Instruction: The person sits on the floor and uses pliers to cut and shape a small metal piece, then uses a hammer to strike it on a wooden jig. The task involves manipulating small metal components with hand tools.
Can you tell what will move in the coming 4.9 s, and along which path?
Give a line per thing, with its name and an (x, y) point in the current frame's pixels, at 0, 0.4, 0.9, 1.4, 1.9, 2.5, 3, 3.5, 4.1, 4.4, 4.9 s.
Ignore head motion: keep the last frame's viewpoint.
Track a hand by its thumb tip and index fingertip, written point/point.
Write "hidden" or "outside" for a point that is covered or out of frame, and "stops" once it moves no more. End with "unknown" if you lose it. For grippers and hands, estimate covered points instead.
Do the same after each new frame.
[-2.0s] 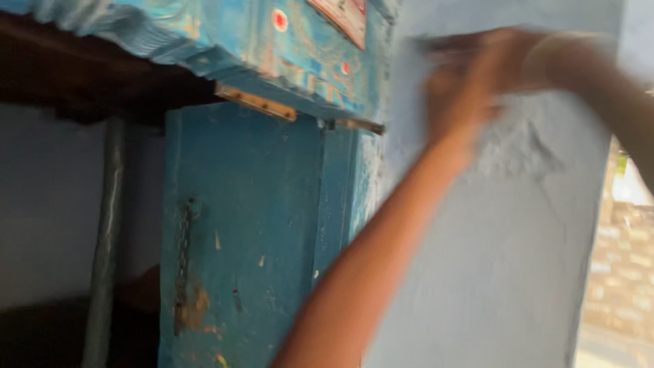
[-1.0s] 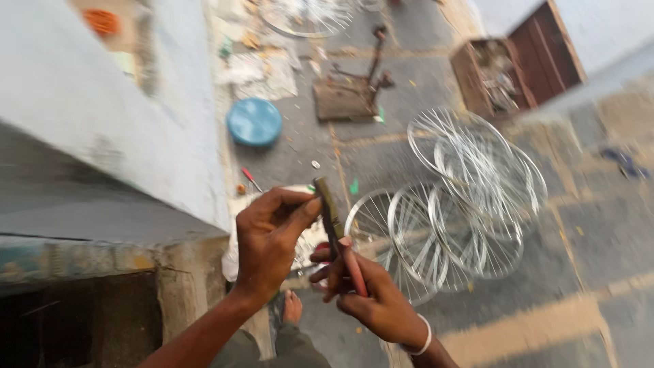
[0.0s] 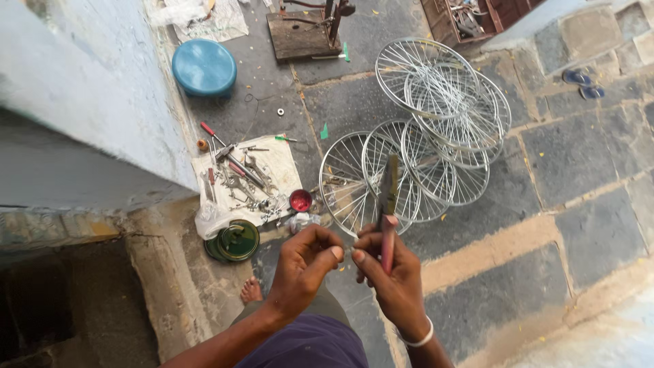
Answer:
pink-handled pliers: (388, 217) (390, 179) (394, 122) (346, 59) (330, 61) (317, 76) outside (335, 5) (294, 53) (291, 65) (290, 68)
small metal piece with white wrapping: (347, 248) (353, 209) (358, 143) (326, 67) hidden hidden hidden outside (303, 33) (305, 34) (302, 44)
left hand: (341, 251)/(342, 252) (346, 207)/(345, 213) (347, 141)/(351, 150) (317, 58)/(315, 65) (261, 6)/(252, 20) (284, 82)/(277, 85) (309, 30)/(316, 31) outside (301, 29)/(301, 30) (304, 31)/(305, 30) (301, 35)/(302, 35)
right hand: (360, 252)/(362, 242) (354, 218)/(355, 206) (357, 146)/(359, 139) (324, 71)/(319, 76) (320, 65)/(316, 69) (323, 67)/(318, 74) outside outside/(315, 4) (286, 48)/(295, 57) (278, 58)/(288, 66) (279, 68)/(287, 71)

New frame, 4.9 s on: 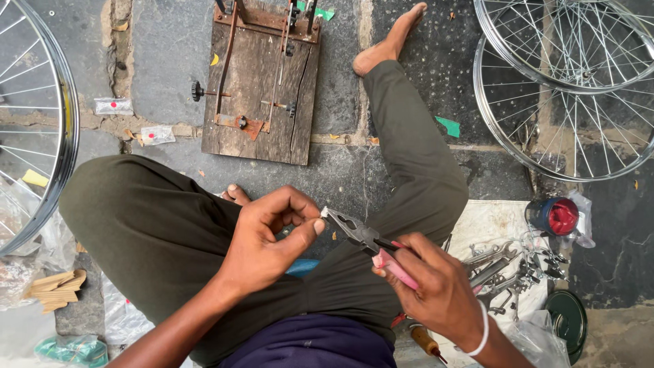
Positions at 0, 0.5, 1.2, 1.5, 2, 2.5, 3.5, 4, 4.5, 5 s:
pink-handled pliers: (373, 246) (374, 253) (363, 243) (359, 239) (352, 240) (352, 237) (353, 244) (354, 210) (311, 155) (310, 158)
small metal piece with white wrapping: (324, 213) (328, 212) (305, 196) (321, 204) (335, 211) (335, 209) (337, 220) (341, 183) hidden hidden
left hand: (321, 224)/(318, 219) (323, 218)/(324, 206) (304, 207)/(303, 179) (309, 212)/(316, 202) (324, 216)/(303, 197) (322, 213)/(302, 196) (328, 225)/(328, 212) (326, 187)/(314, 158) (200, 94)/(199, 87) (204, 103)/(211, 101)
right hand: (376, 274)/(386, 258) (388, 281)/(391, 265) (363, 274)/(358, 250) (354, 268)/(343, 244) (339, 267)/(326, 262) (337, 265)/(327, 242) (341, 261)/(344, 255) (332, 238)/(332, 229) (310, 178)/(316, 173) (312, 187)/(312, 184)

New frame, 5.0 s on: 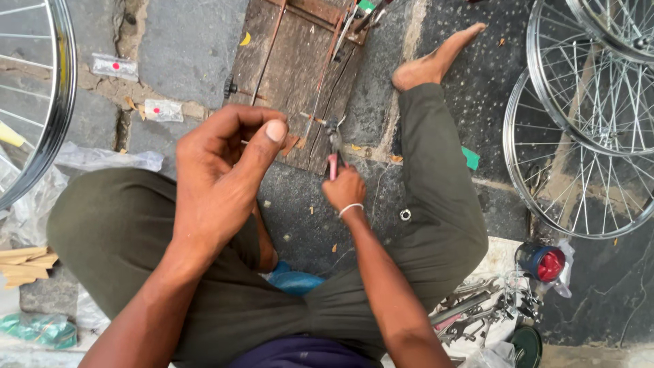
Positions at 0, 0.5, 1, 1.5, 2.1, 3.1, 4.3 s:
pink-handled pliers: (335, 157) (334, 161) (334, 157) (333, 165) (392, 226) (438, 216) (438, 216)
small metal piece with white wrapping: hidden hidden hidden hidden (372, 188) (366, 190) (385, 191)
left hand: (277, 131)/(281, 125) (291, 135)/(296, 132) (293, 141)/(296, 139) (292, 136)/(295, 138) (372, 205)/(375, 179) (361, 176)/(353, 179) (379, 180)/(374, 179)
right hand: (333, 189)/(332, 185) (332, 183)/(336, 180) (330, 190)/(335, 185) (330, 192)/(338, 185) (378, 246)/(378, 222) (377, 219)/(366, 206) (408, 197)/(407, 183)

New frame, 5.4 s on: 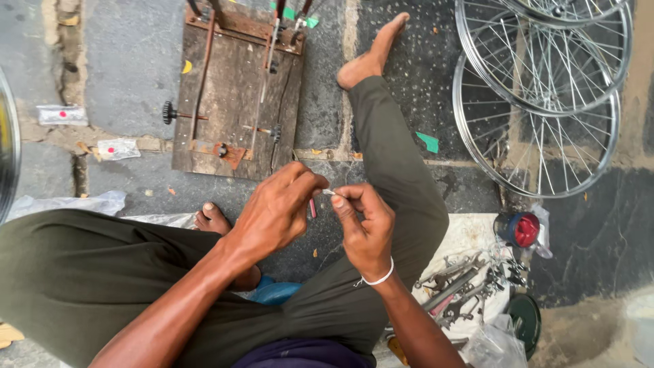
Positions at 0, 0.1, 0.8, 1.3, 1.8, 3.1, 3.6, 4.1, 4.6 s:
pink-handled pliers: (313, 208) (313, 208) (299, 204) (295, 204) (360, 199) (349, 248) (356, 240) (359, 245) (352, 240)
small metal piece with white wrapping: (327, 192) (327, 192) (311, 169) (293, 167) (290, 181) (305, 178) (309, 187) (292, 158) (307, 176)
left hand: (311, 198)/(322, 185) (318, 196)/(321, 188) (305, 176)/(311, 170) (287, 169)/(290, 161) (285, 163)/(296, 156) (303, 174)/(311, 176) (304, 171)/(309, 179) (284, 147)/(292, 148) (306, 171)/(307, 174)
right hand: (342, 193)/(346, 189) (337, 188)/(338, 185) (287, 188)/(294, 189) (297, 203)/(304, 195) (354, 209)/(345, 191) (360, 253)/(357, 225) (365, 260)/(360, 237) (356, 244)/(360, 221) (363, 245)/(357, 223)

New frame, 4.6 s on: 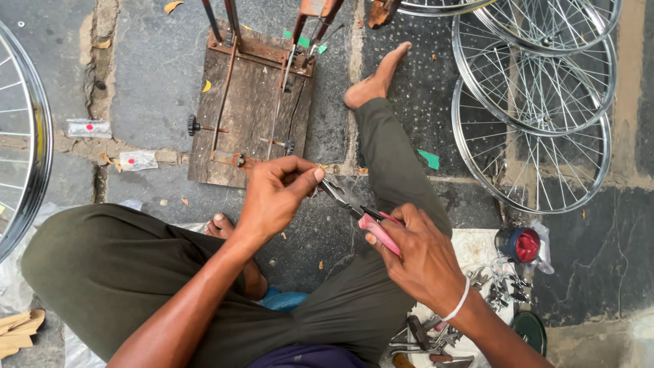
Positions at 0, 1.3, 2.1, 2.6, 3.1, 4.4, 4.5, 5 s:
pink-handled pliers: (365, 216) (358, 223) (366, 202) (354, 222) (352, 214) (321, 221) (321, 222) (334, 241)
small metal piece with white wrapping: (320, 179) (322, 174) (359, 160) (337, 176) (332, 169) (300, 177) (302, 176) (306, 167)
left hand: (319, 173)/(320, 178) (321, 170)/(322, 176) (353, 148)/(357, 149) (334, 165)/(326, 168) (324, 170)/(319, 174) (304, 194)/(297, 201) (304, 192)/(298, 196) (295, 186)/(293, 180)
right hand: (373, 241)/(366, 222) (362, 247)/(364, 230) (363, 224)/(359, 237) (346, 240)/(353, 254) (351, 234)/(344, 252) (321, 239)/(326, 252) (317, 240)/(317, 252) (332, 259)/(324, 241)

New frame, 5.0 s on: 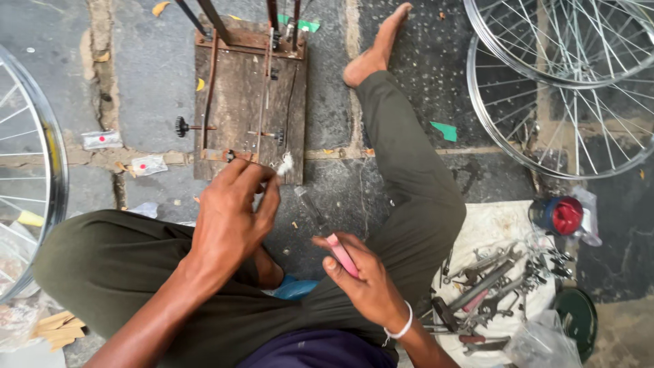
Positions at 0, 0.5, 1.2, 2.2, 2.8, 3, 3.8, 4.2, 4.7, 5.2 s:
pink-handled pliers: (328, 235) (325, 226) (328, 227) (321, 234) (324, 235) (323, 233) (337, 240) (349, 238) (381, 200) (353, 254)
small metal piece with white wrapping: (285, 164) (294, 172) (296, 174) (302, 178) (306, 178) (309, 176) (313, 181) (309, 198) (312, 225) (305, 221)
left hand: (275, 184)/(272, 178) (280, 191)/(275, 185) (285, 194)/(280, 185) (294, 190)/(292, 191) (295, 190)/(294, 190) (294, 187)/(297, 189) (307, 199)/(303, 193) (298, 219)/(297, 209) (297, 244)/(295, 238) (281, 245)/(284, 225)
right hand: (325, 255)/(319, 236) (325, 250)/(327, 245) (326, 255)/(317, 239) (307, 257)/(313, 266) (308, 258)/(304, 264) (311, 252)/(316, 259) (331, 260)/(329, 284) (349, 274)/(333, 265) (365, 230)/(364, 234) (351, 282)/(337, 264)

